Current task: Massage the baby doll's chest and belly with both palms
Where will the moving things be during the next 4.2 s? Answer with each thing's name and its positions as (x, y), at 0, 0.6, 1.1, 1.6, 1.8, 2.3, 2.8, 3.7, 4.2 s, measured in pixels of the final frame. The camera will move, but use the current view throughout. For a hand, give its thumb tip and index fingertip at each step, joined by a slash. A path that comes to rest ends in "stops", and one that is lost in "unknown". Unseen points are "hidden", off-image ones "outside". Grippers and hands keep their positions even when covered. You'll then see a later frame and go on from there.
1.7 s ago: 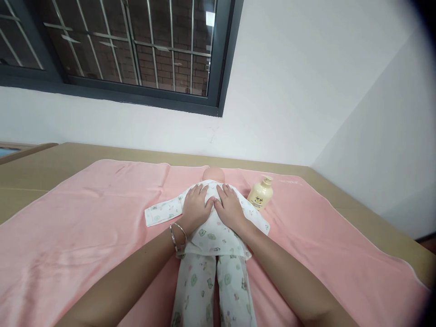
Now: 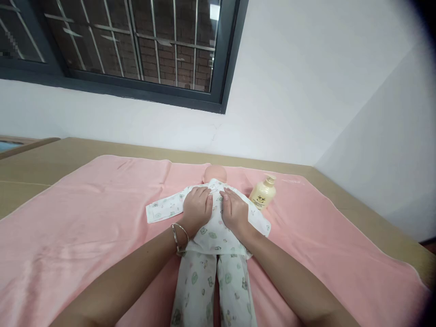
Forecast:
left hand: (211, 196)/(214, 191) (212, 196)/(215, 188) (211, 194)/(210, 186) (207, 192)/(209, 182) (206, 192)/(210, 183) (209, 192)/(211, 182) (208, 188)/(209, 182) (250, 163)/(262, 166) (239, 184)/(248, 187)
right hand: (227, 196)/(218, 191) (222, 197)/(217, 189) (226, 194)/(220, 187) (219, 194)/(215, 183) (222, 192)/(220, 179) (215, 198)/(212, 186) (222, 257)/(207, 224) (265, 181)/(262, 178) (255, 177)/(263, 180)

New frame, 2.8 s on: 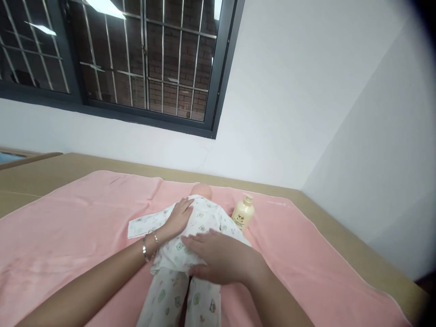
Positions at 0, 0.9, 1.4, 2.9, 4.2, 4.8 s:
left hand: (192, 206)/(194, 201) (229, 184)/(241, 188) (214, 202)/(223, 205) unknown
right hand: (189, 270)/(181, 238) (243, 201)/(242, 198) (234, 197)/(242, 200) unknown

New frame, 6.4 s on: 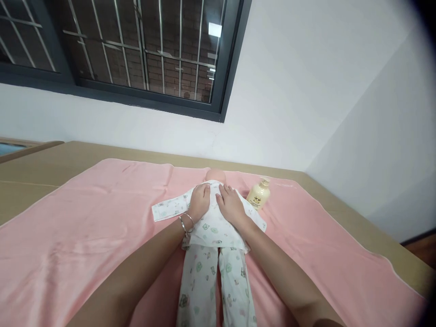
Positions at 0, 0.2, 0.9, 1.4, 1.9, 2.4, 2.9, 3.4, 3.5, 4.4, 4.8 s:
left hand: (208, 185)/(213, 187) (209, 187)/(213, 186) (213, 191)/(214, 186) stops
right hand: (217, 195)/(219, 186) (212, 203)/(209, 190) (219, 194)/(220, 186) (219, 194)/(217, 187) (219, 194)/(218, 185) (220, 194)/(219, 191) (219, 195)/(216, 185) stops

